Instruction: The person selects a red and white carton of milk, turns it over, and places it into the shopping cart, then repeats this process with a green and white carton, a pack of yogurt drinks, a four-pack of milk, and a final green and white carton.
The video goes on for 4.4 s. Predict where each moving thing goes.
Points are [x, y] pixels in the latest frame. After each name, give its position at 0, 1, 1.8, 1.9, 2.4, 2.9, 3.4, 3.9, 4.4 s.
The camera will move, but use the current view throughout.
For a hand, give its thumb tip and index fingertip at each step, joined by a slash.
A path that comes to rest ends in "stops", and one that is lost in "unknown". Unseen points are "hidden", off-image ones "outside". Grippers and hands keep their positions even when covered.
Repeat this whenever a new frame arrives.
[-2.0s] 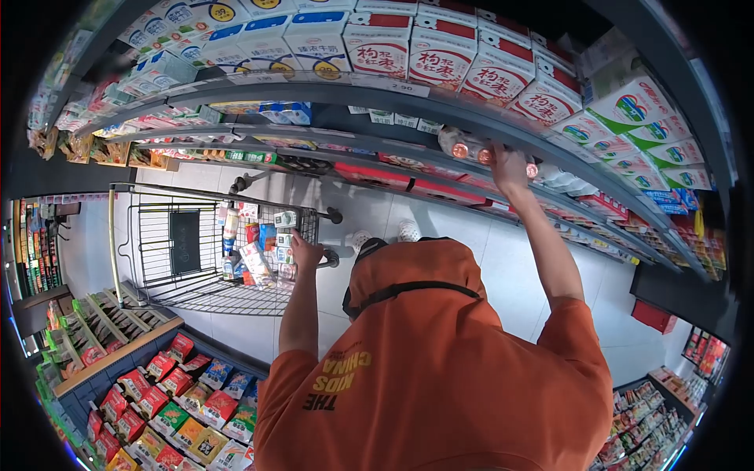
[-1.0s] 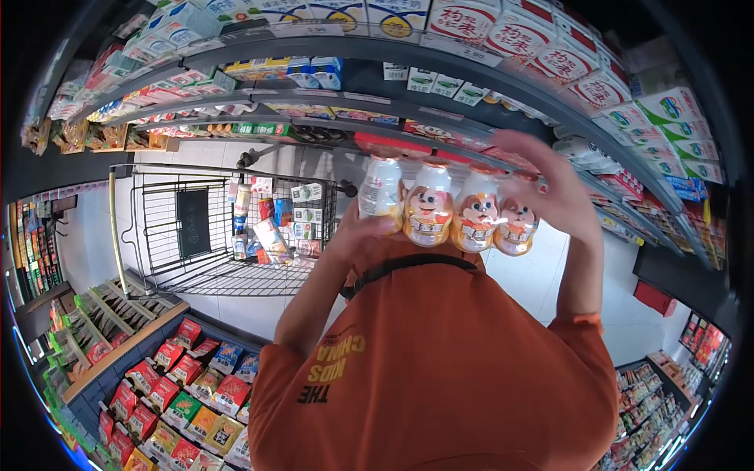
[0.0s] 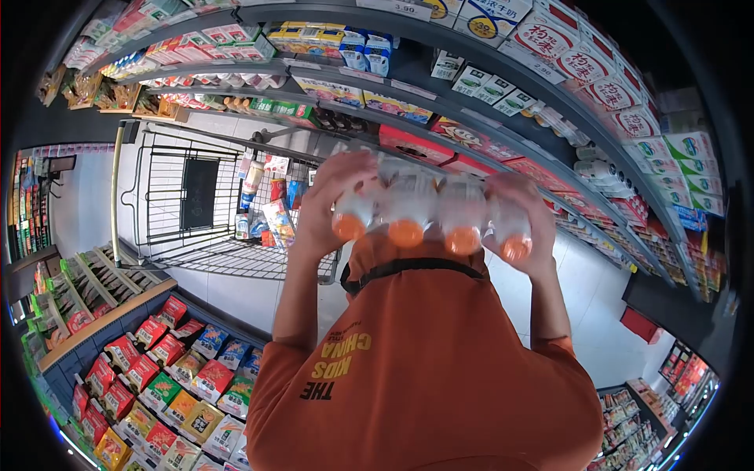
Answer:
four-pack of orange-capped yogurt drinks: [431, 212] [281, 218] [269, 229] [264, 227] [265, 233] stops
four-pack of white milk bottles: [607, 180] [607, 180] [607, 180] [607, 180] [607, 180] [607, 180] [609, 183] [614, 186] [628, 204]
wire shopping cart: [224, 204] [224, 204] [224, 204] [224, 204] [236, 203] stops
left hand: [383, 207]/[375, 175] [270, 240]/[269, 231] [278, 233]/[284, 234] [284, 222]/[285, 224] [364, 196]/[347, 182] [365, 194]/[340, 179] [427, 212]/[403, 199] [463, 219]/[451, 208] [527, 214]/[526, 191]
right hand: [482, 227]/[500, 185] [463, 210]/[459, 205] [483, 238]/[485, 233] [481, 237]/[484, 233] [491, 246]/[493, 242] [610, 201]/[624, 191] [611, 187]/[614, 167] [607, 186]/[612, 165] [622, 208]/[622, 195]

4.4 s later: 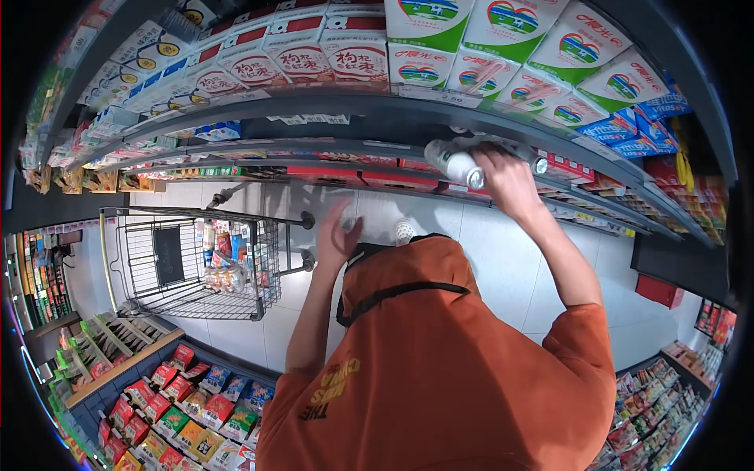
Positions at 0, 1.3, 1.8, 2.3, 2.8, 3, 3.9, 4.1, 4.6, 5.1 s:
four-pack of white milk bottles: [485, 162] [240, 246] [237, 237] [211, 258] [214, 242] [217, 238] [230, 248] stops
wire shopping cart: [198, 261] [198, 261] [198, 261] [198, 261] [198, 261] [198, 261] [190, 258] [194, 258] [204, 260] [213, 270]
left hand: [362, 222]/[350, 199] [216, 263]/[204, 232] [214, 258]/[205, 232] [203, 272]/[210, 268] [208, 254]/[214, 247] [216, 244]/[223, 239] [271, 236]/[258, 227] [275, 233]/[257, 224] [292, 238]/[264, 232] [309, 247]/[279, 245]
right hand: [489, 171]/[480, 154] [249, 249]/[238, 214] [243, 241]/[240, 207] [279, 232]/[278, 217] [301, 234]/[303, 223] [321, 237]/[325, 224] [334, 237]/[342, 221] [365, 224]/[367, 208] [424, 187]/[422, 170] [420, 199]/[417, 181]

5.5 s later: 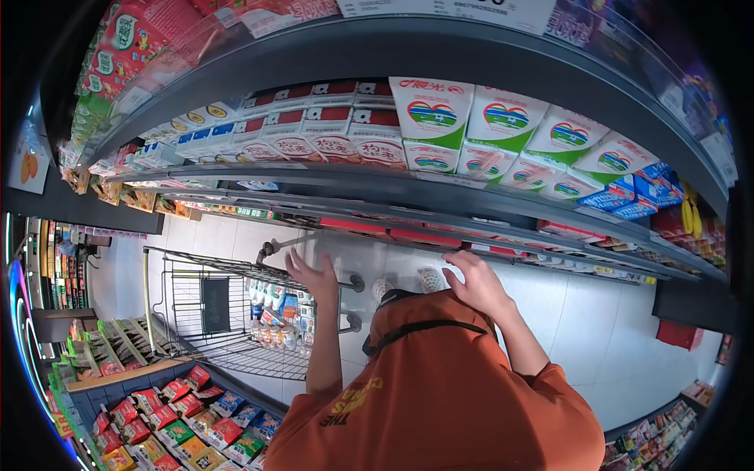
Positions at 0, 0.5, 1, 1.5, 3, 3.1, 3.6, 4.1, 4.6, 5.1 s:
green and white milk carton: [432, 113] [428, 110] [359, 210] [386, 271] [274, 311] [267, 307] hidden hidden hidden hidden
left hand: [326, 255]/[292, 248] [468, 143]/[402, 87] [391, 255]/[349, 204] [368, 298]/[374, 272] [266, 314]/[275, 316] [262, 307]/[268, 309] [283, 300]/[279, 301] [281, 236]/[267, 222] [496, 148]/[465, 92] [508, 143]/[472, 96]
right hand: [447, 273]/[447, 259] [465, 279]/[465, 266] [447, 280]/[444, 269] [384, 278]/[375, 224] [336, 284]/[339, 280] [338, 282]/[341, 278] [365, 290]/[363, 283] [386, 254]/[383, 250] [456, 261]/[453, 255] [476, 256]/[472, 251]

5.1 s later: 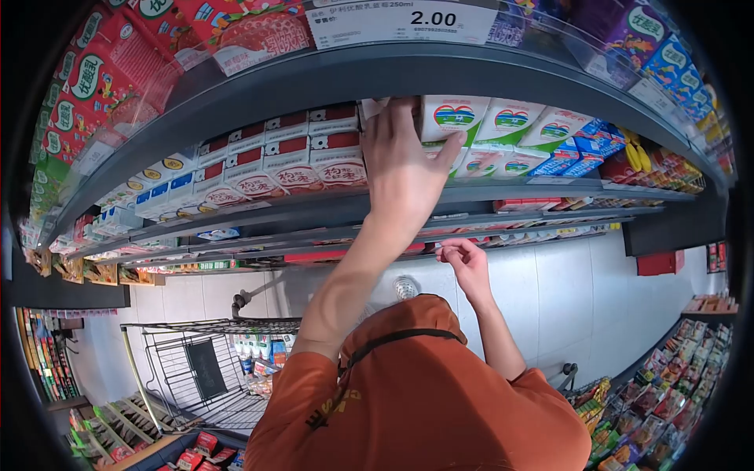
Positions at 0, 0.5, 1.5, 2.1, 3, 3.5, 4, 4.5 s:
green and white milk carton: [454, 118] [454, 118] [419, 248] [349, 272] [252, 334] [262, 366] [262, 352] hidden
left hand: [458, 138]/[420, 105] [469, 137]/[415, 94] [412, 278]/[398, 245] [333, 303]/[321, 268] [271, 350]/[233, 329] [272, 367]/[276, 370] [271, 343]/[258, 349] [281, 351]/[272, 353]
right hand: [448, 249]/[443, 245] [459, 235]/[453, 230] [430, 275]/[426, 236] [375, 295]/[360, 242] [265, 331]/[266, 304] [296, 326]/[297, 321] [331, 318]/[332, 315] [349, 307]/[348, 304]

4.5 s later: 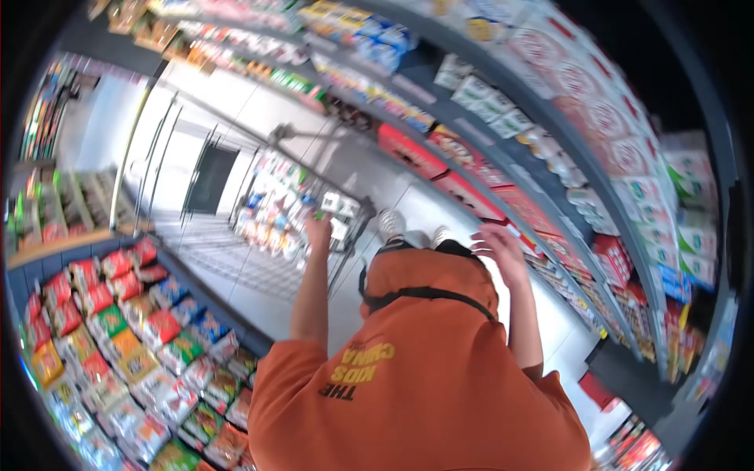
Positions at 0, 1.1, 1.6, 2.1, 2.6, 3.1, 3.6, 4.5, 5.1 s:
green and white milk carton: hidden [695, 238] [647, 293] [624, 276] [556, 250] [322, 212] [269, 209] stops
green and white milk carton: [698, 265] [698, 265] [698, 265] [698, 265] [698, 265] [698, 265] [698, 265] [698, 265] [659, 269]
left hand: [328, 213]/[312, 208] [689, 245]/[692, 214] [642, 305]/[664, 292] [630, 272]/[628, 254] [550, 277]/[547, 239] [327, 220]/[335, 234] [286, 209]/[282, 218] [391, 183]/[385, 171] [567, 246]/[577, 219]
right hand: [487, 233]/[481, 228] [635, 301]/[638, 293] [637, 320]/[653, 285] [626, 315]/[629, 267] [570, 272]/[573, 221] [462, 233]/[454, 214] [470, 232]/[466, 221] [690, 275]/[703, 305] [662, 290]/[667, 262]

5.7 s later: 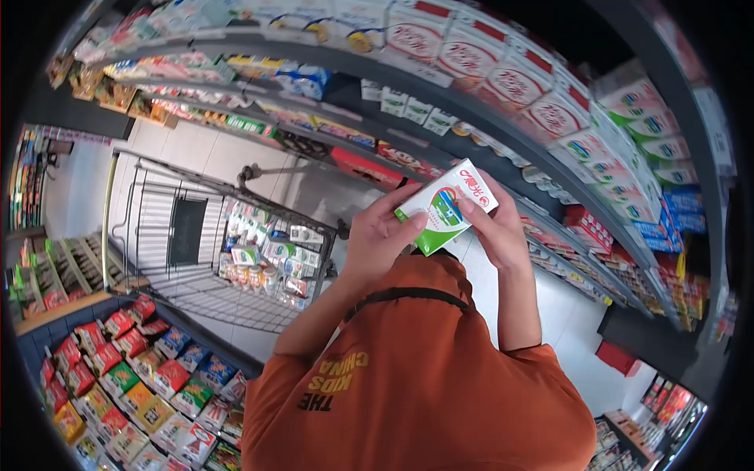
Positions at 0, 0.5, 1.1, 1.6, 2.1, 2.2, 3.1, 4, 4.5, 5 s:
green and white milk carton: [447, 207] [332, 230] [248, 231] stops
wire shopping cart: [218, 241] [218, 241] [218, 241] [217, 239] [228, 245] [235, 247] [229, 244] [190, 245] [166, 227] [148, 207]
left hand: [426, 221]/[419, 185] [332, 246]/[314, 237] [280, 229]/[267, 232] [333, 271]/[313, 241] [342, 284]/[316, 258] [342, 284]/[314, 260] [321, 308]/[316, 295] [285, 326]/[283, 328] [256, 295]/[250, 299] [229, 264]/[228, 265]
right hand: [460, 198]/[459, 168] [376, 222]/[375, 201] [417, 222]/[416, 215] [428, 227]/[430, 222] [477, 243]/[477, 236] [489, 248]/[488, 241] [489, 261]/[487, 255] [316, 260]/[317, 252] [277, 217]/[269, 214] [244, 177]/[233, 174]

